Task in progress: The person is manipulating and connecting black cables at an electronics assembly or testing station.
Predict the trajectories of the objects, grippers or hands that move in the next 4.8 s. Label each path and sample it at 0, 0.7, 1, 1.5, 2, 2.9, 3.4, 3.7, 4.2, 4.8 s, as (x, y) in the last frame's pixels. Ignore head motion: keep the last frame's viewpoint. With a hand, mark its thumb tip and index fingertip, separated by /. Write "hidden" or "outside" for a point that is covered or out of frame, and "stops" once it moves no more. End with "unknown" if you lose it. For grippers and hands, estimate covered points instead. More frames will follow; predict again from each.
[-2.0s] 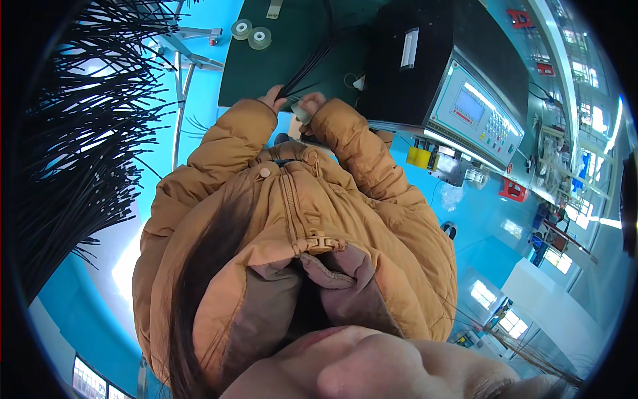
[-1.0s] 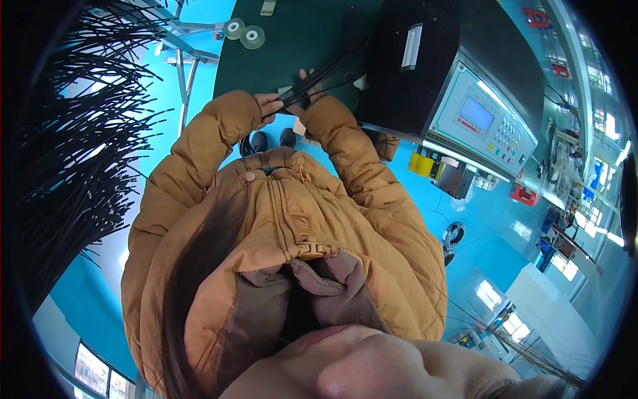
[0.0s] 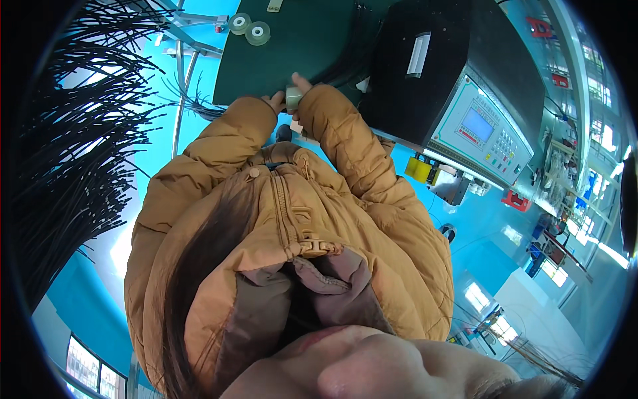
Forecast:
taped bundle of black cables: (283, 102) (271, 94) (263, 88) (265, 94) (273, 103) (256, 89) (126, 269) outside hidden hidden
roll of clear tape: (294, 98) (280, 84) (290, 103) (295, 122) (283, 118) (296, 143) (308, 126) (315, 117) (327, 102) (314, 110)
left hand: (283, 108)/(283, 99) (271, 93)/(274, 100) (261, 87)/(265, 95) (271, 96)/(268, 101) (263, 129)/(259, 109) (251, 93)/(246, 106) (132, 307)/(167, 308) outside unknown
right hand: (294, 81)/(290, 104) (280, 94)/(283, 65) (285, 102)/(286, 94) (287, 111)/(280, 110) (280, 116)/(270, 107) (307, 134)/(302, 131) (315, 70)/(316, 60) (305, 71)/(318, 56) (302, 104)/(309, 92) (287, 122)/(292, 110)

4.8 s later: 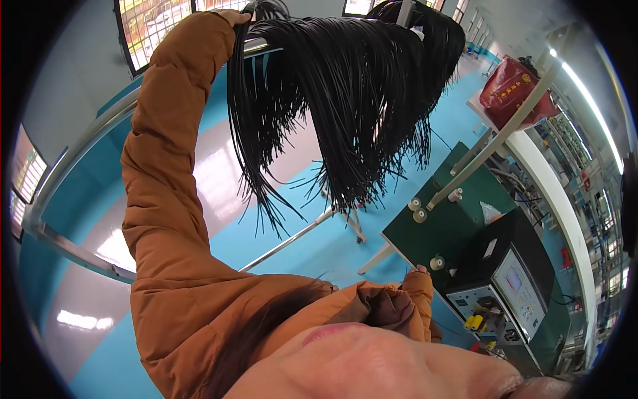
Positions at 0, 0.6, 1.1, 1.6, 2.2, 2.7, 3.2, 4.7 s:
taped bundle of black cables: (242, 22) (253, 54) (262, 81) (274, 120) (290, 127) stops
right hand: (412, 270)/(418, 265) (495, 307)/(503, 299) (504, 310)/(510, 305) (520, 302)/(519, 305) (510, 305)/(516, 303) (471, 314)/(473, 310) (423, 317)/(426, 316) (421, 296)/(416, 292)

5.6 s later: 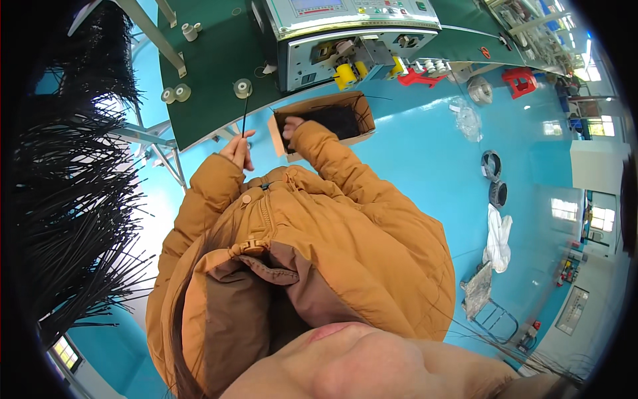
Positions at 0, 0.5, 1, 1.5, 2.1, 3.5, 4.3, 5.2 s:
loose bunch of cut black cables: (243, 135) (223, 160) (228, 160) (232, 150) (249, 133) (217, 158) (237, 145) (216, 156)
left hand: (272, 129)/(280, 127) (228, 165)/(232, 158) (233, 165)/(238, 162) (237, 153)/(241, 150) (253, 135)/(256, 138) (224, 157)/(231, 160) (240, 143)/(249, 144) (209, 137)/(230, 132)
right hand: (310, 132)/(302, 122) (290, 88)/(285, 87) (295, 95)/(288, 98) (290, 104)/(282, 109) (260, 159)/(254, 154) (282, 104)/(277, 110) (255, 173)/(246, 162) (291, 133)/(290, 120)

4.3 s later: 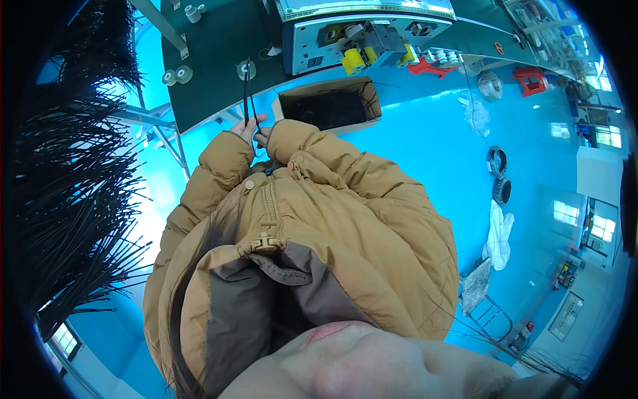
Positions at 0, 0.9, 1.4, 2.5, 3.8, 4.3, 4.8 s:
loose bunch of cut black cables: (247, 120) (224, 130) (221, 133) (238, 125) (229, 134) (238, 119) (233, 114)
left hand: (251, 119)/(261, 120) (218, 110)/(241, 106) (211, 114)/(234, 105) (244, 120)/(247, 110) (238, 128)/(248, 131) (245, 110)/(254, 114) (243, 107)/(254, 109)
right hand: (264, 151)/(255, 138) (305, 111)/(305, 98) (312, 69)/(306, 70) (255, 128)/(250, 117) (273, 135)/(268, 131) (274, 160)/(269, 157) (269, 161)/(263, 156)

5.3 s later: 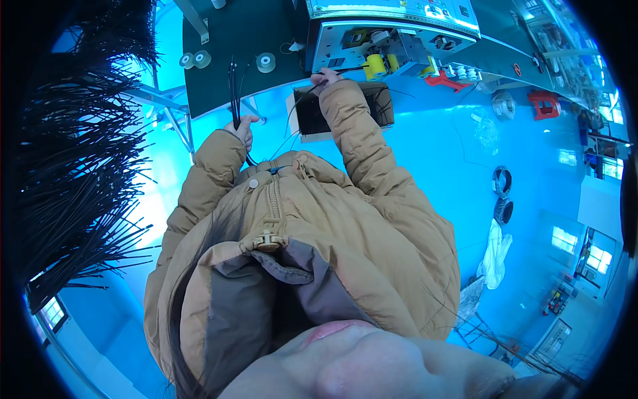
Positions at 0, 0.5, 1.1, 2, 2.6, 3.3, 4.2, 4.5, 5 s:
right hand: (322, 72)/(323, 69) (295, 92)/(298, 92) (305, 102)/(306, 100) (304, 98)/(306, 97) (320, 80)/(314, 82) (284, 100)/(281, 96) (259, 127)/(256, 135) (300, 105)/(302, 114) (310, 82)/(307, 85)

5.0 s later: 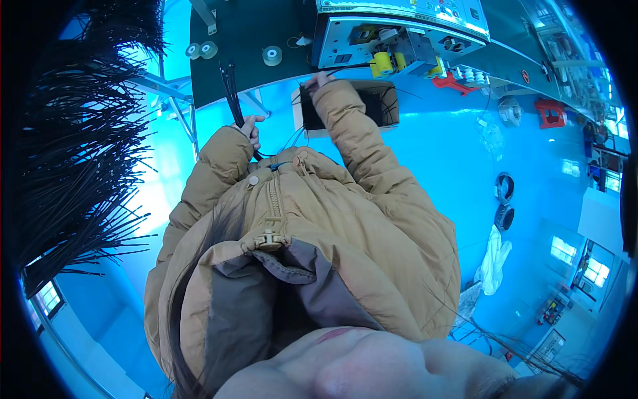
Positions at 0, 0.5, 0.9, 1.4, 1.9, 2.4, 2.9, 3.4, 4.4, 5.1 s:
single black cable: hidden hidden hidden hidden hidden hidden hidden hidden (330, 70) (327, 87)
left hand: (253, 118)/(260, 121) (256, 114)/(261, 118) (263, 105)/(267, 113) (256, 106)/(265, 114) (237, 112)/(251, 124) (250, 119)/(248, 124) (253, 120)/(249, 129) (258, 111)/(263, 119) (248, 115)/(259, 122) (257, 114)/(264, 118)
right hand: (315, 77)/(311, 80) (312, 87)/(303, 91) (281, 146)/(277, 136) (278, 156)/(274, 149) (316, 78)/(321, 74) (305, 94)/(306, 95) (297, 112)/(296, 102) (273, 153)/(276, 148) (333, 69)/(327, 69) (328, 84)/(318, 88)

